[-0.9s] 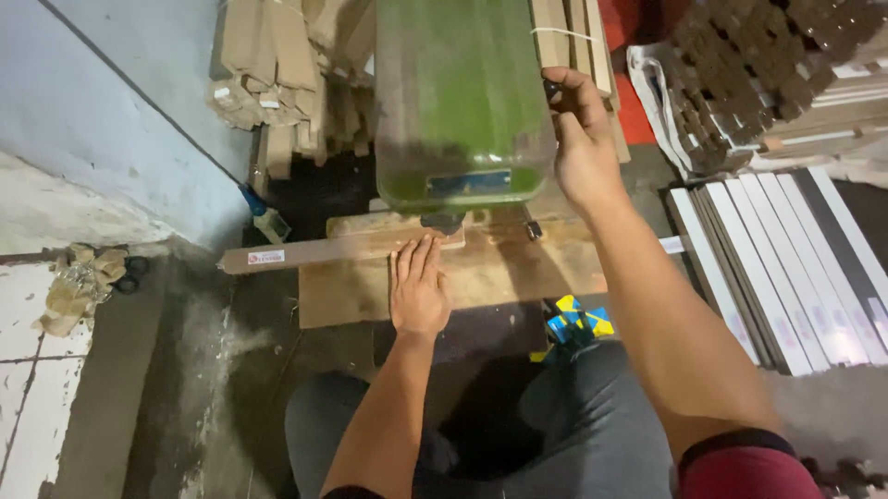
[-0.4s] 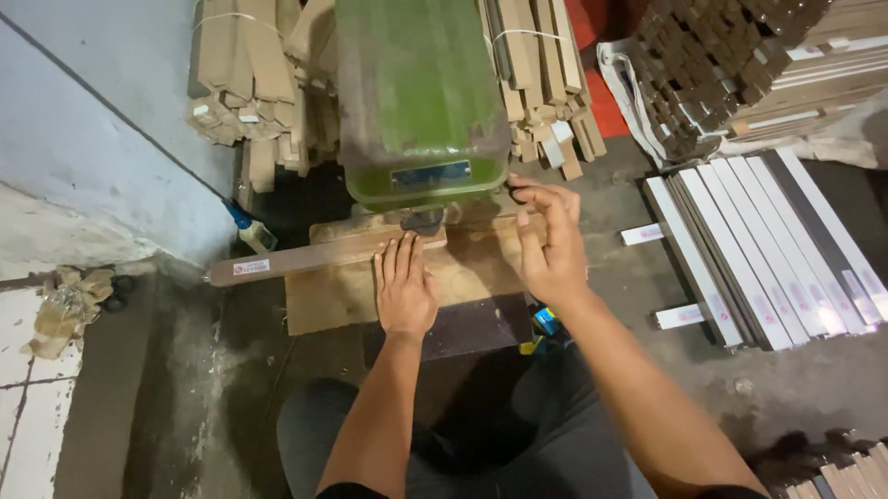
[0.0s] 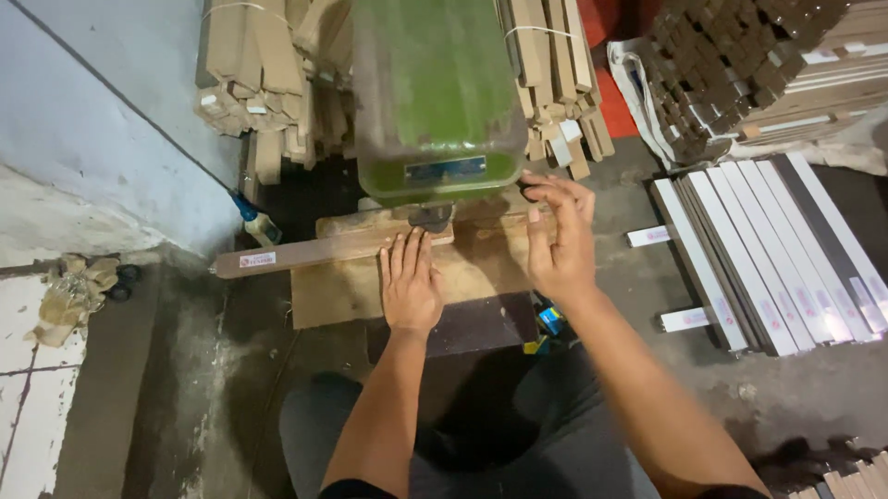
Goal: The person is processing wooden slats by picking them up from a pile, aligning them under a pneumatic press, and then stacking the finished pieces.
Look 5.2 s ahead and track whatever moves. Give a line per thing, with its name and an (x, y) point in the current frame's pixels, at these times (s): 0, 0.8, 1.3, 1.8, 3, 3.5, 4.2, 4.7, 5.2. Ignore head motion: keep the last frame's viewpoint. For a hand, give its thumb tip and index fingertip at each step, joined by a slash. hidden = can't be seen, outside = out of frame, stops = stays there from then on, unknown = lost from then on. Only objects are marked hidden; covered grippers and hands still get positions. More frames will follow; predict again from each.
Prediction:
wooden slat bundle with white label: (334, 249) (336, 249) (333, 251) (337, 252) (508, 224) (506, 224) (509, 222) (506, 226) (505, 218)
press feed handle with black knobs: (530, 190) (530, 91) (522, 217) (522, 217) (522, 217) (522, 217) (539, 202) (525, 219) (526, 220)
left hand: (431, 267)/(427, 234) (434, 266)/(429, 235) (410, 262)/(411, 236) (243, 273)/(225, 279) (419, 250)/(410, 227) (420, 253)/(411, 229) (417, 252)/(411, 231) (419, 252)/(410, 229) (406, 241)/(407, 229)
right hand: (534, 205)/(525, 195) (524, 89)/(513, 74) (500, 243)/(506, 247) (452, 238)/(454, 236) (616, 203)/(622, 211) (555, 203)/(548, 203) (501, 196)/(516, 207) (507, 244)/(515, 241) (514, 231)/(513, 227)

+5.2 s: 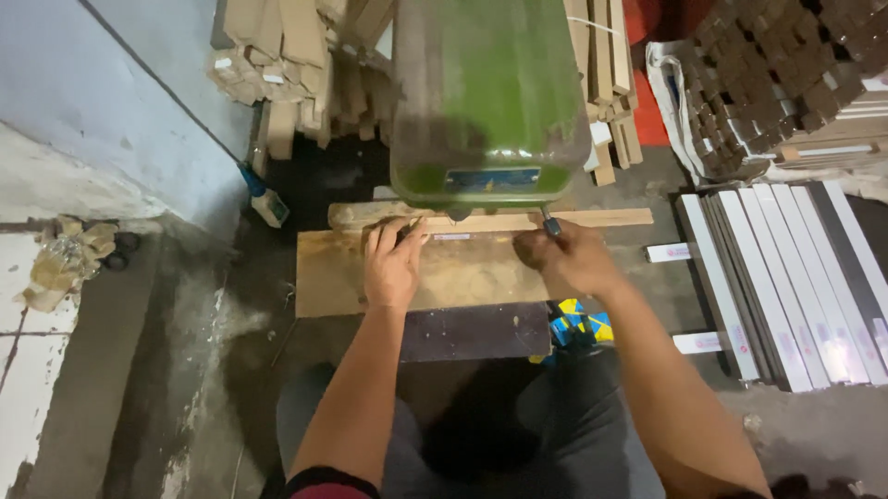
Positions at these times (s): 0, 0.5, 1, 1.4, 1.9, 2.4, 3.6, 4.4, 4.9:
wooden slat bundle with white label: (529, 222) (529, 220) (526, 219) (521, 223) (416, 248) (373, 239) (372, 239) (374, 235) (373, 232)
press feed handle with black knobs: (551, 226) (558, 209) (540, 218) (548, 223) (548, 223) (548, 223) (566, 213) (546, 224) (570, 203)
left hand: (422, 237)/(423, 224) (423, 240)/(424, 225) (423, 240)/(424, 225) (424, 243)/(418, 223) (311, 242)/(307, 241) (441, 253)/(436, 223) (442, 244)/(437, 222) (441, 240)/(441, 220) (439, 237)/(440, 218)
right hand: (539, 238)/(537, 233) (535, 208)/(536, 214) (552, 214)/(548, 215) (619, 233)/(619, 208) (529, 262)/(528, 238) (479, 247)/(495, 218) (530, 209)/(533, 201) (553, 225)/(548, 244) (527, 197)/(536, 211)

